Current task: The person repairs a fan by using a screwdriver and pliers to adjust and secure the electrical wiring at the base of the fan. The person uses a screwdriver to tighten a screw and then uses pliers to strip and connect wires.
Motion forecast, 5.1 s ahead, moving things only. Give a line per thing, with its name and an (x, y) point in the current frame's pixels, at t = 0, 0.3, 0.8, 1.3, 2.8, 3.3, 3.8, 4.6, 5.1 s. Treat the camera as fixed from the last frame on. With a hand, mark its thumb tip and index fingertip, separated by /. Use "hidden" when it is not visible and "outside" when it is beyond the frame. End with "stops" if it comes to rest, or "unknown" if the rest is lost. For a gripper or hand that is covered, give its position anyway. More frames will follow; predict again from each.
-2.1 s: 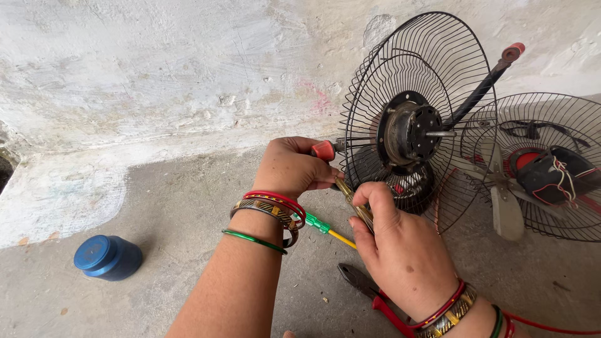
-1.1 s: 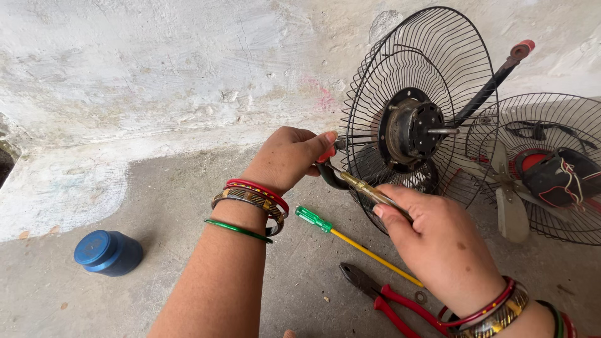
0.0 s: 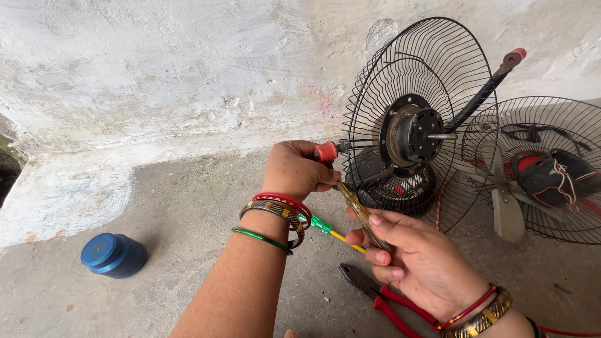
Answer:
clear yellowish tester screwdriver: (360, 210) (368, 202) (360, 201) (360, 205) (368, 188) (364, 197) (364, 203) (359, 198) (364, 200)
left hand: (338, 174)/(333, 159) (333, 134)/(334, 161) (333, 134)/(333, 158) (335, 134)/(333, 159) (336, 137)/(329, 166) (335, 134)/(332, 160) (335, 133)/(333, 159) (335, 135)/(334, 160) (338, 137)/(331, 165)
right hand: (381, 218)/(357, 215) (380, 224)/(369, 194) (373, 212)/(357, 194) (372, 215)/(356, 196) (381, 214)/(353, 179) (377, 217)/(369, 194) (366, 219)/(365, 194) (369, 210)/(359, 188) (384, 195)/(373, 202)

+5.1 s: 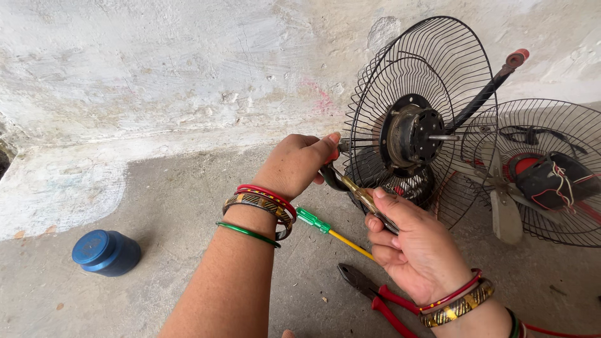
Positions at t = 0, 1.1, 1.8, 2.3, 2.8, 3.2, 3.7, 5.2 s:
left hand: (338, 135)/(330, 163) (338, 165)/(331, 155) (332, 133)/(334, 156) stops
right hand: (384, 194)/(373, 201) (351, 215)/(357, 190) (383, 221)/(369, 208) (375, 214)/(362, 201) (374, 215)/(360, 198) (375, 215)/(361, 202) (381, 202)/(354, 203) (378, 198)/(359, 194)

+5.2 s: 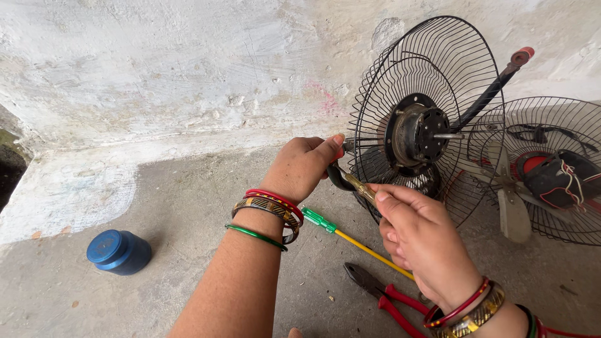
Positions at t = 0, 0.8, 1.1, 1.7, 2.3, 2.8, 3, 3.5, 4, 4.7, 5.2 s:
clear yellowish tester screwdriver: (364, 191) (369, 193) (360, 187) (371, 201) (363, 201) (356, 187) (348, 183) (354, 196) (360, 196) (357, 184) (362, 199)
left hand: (340, 137)/(335, 162) (341, 139)/(333, 162) (344, 137)/(334, 164) (364, 172)/(334, 165) (357, 176)/(341, 159) (327, 118)/(333, 155) (333, 134)/(332, 165) (336, 132)/(336, 164) (335, 133)/(342, 159) (343, 161)/(339, 168) (342, 171)/(340, 160)
right hand: (382, 199)/(363, 194) (369, 202)/(370, 185) (369, 199)/(370, 186) (382, 195)/(379, 200) (358, 209)/(359, 195) (364, 210)/(362, 182) (362, 208)/(352, 184) (371, 200)/(366, 202) (376, 196)/(367, 195) (375, 215)/(362, 194) (376, 195)/(372, 186)

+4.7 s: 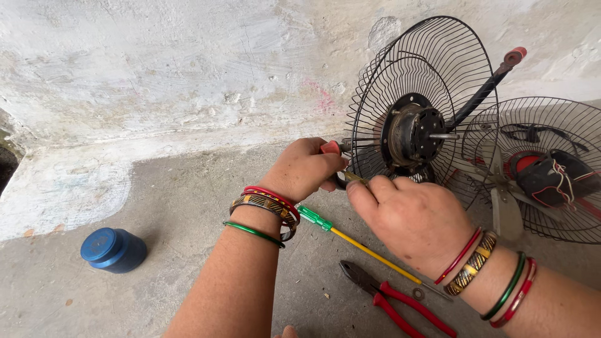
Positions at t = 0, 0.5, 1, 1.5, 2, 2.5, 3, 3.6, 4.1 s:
clear yellowish tester screwdriver: (355, 178) (360, 193) (369, 198) (363, 197) (362, 197) (362, 201) (359, 193) (359, 191) (367, 199)
left hand: (341, 156)/(338, 163) (340, 166)/(338, 156) (331, 124)/(337, 154) stops
right hand: (374, 209)/(360, 188) (374, 190)/(370, 181) (385, 209)/(364, 209) (378, 206)/(360, 207) (379, 203)/(352, 203) (380, 207)/(351, 204) (372, 204)/(352, 200) (363, 210)/(360, 175) (387, 205)/(362, 204)

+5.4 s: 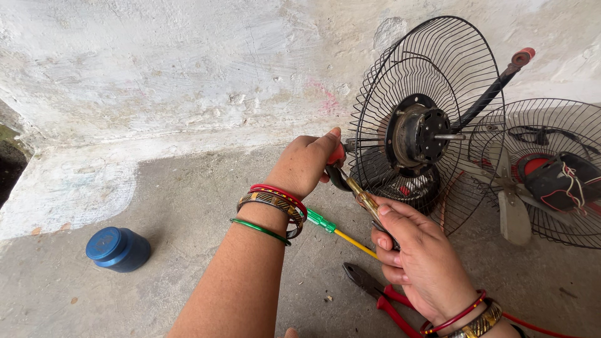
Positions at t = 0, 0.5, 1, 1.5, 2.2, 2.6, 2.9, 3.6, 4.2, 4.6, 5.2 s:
clear yellowish tester screwdriver: (367, 202) (364, 199) (355, 183) (354, 180) (368, 205) (369, 202) (366, 198) (370, 206) (370, 206) (370, 205) (367, 201)
left hand: (337, 128)/(338, 162) (337, 128)/(337, 165) (340, 131)/(337, 168) (341, 164)/(340, 153) (343, 152)/(337, 160) (343, 128)/(346, 144) (342, 130)/(346, 144) (343, 129)/(346, 144) (343, 129)/(346, 146) stops
right hand: (383, 207)/(364, 202) (377, 210)/(363, 199) (380, 222)/(362, 179) (384, 218)/(359, 180) (385, 219)/(366, 217) (384, 214)/(370, 204) (381, 213)/(367, 202) (388, 207)/(368, 205) (390, 209)/(363, 210) (389, 208)/(361, 209) (383, 217)/(362, 207)

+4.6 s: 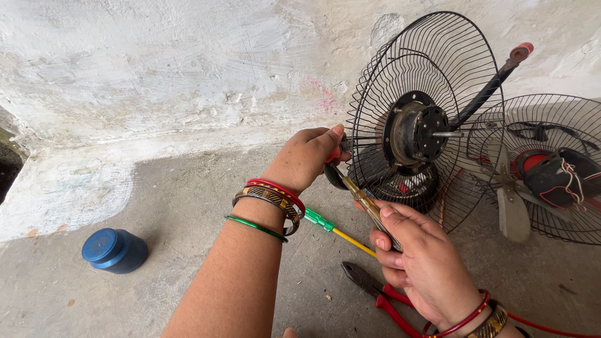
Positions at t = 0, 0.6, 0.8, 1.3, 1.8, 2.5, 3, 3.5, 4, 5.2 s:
clear yellowish tester screwdriver: (367, 204) (364, 200) (359, 188) (347, 180) (368, 206) (362, 201) (358, 184) (359, 191) (364, 210) (350, 185)
left hand: (339, 127)/(343, 145) (341, 129)/(343, 147) (341, 129)/(343, 147) (334, 159)/(331, 152) (344, 164)/(336, 147) (341, 126)/(343, 115) (342, 137)/(344, 124) (332, 162)/(337, 135) (341, 165)/(339, 152) (335, 135)/(333, 158)
right hand: (386, 206)/(358, 208) (380, 215)/(359, 206) (380, 221)/(368, 182) (375, 230)/(355, 184) (390, 201)/(365, 204) (378, 207)/(356, 207) (386, 221)/(366, 178) (372, 213)/(367, 179) (390, 209)/(361, 217) (380, 221)/(361, 178)

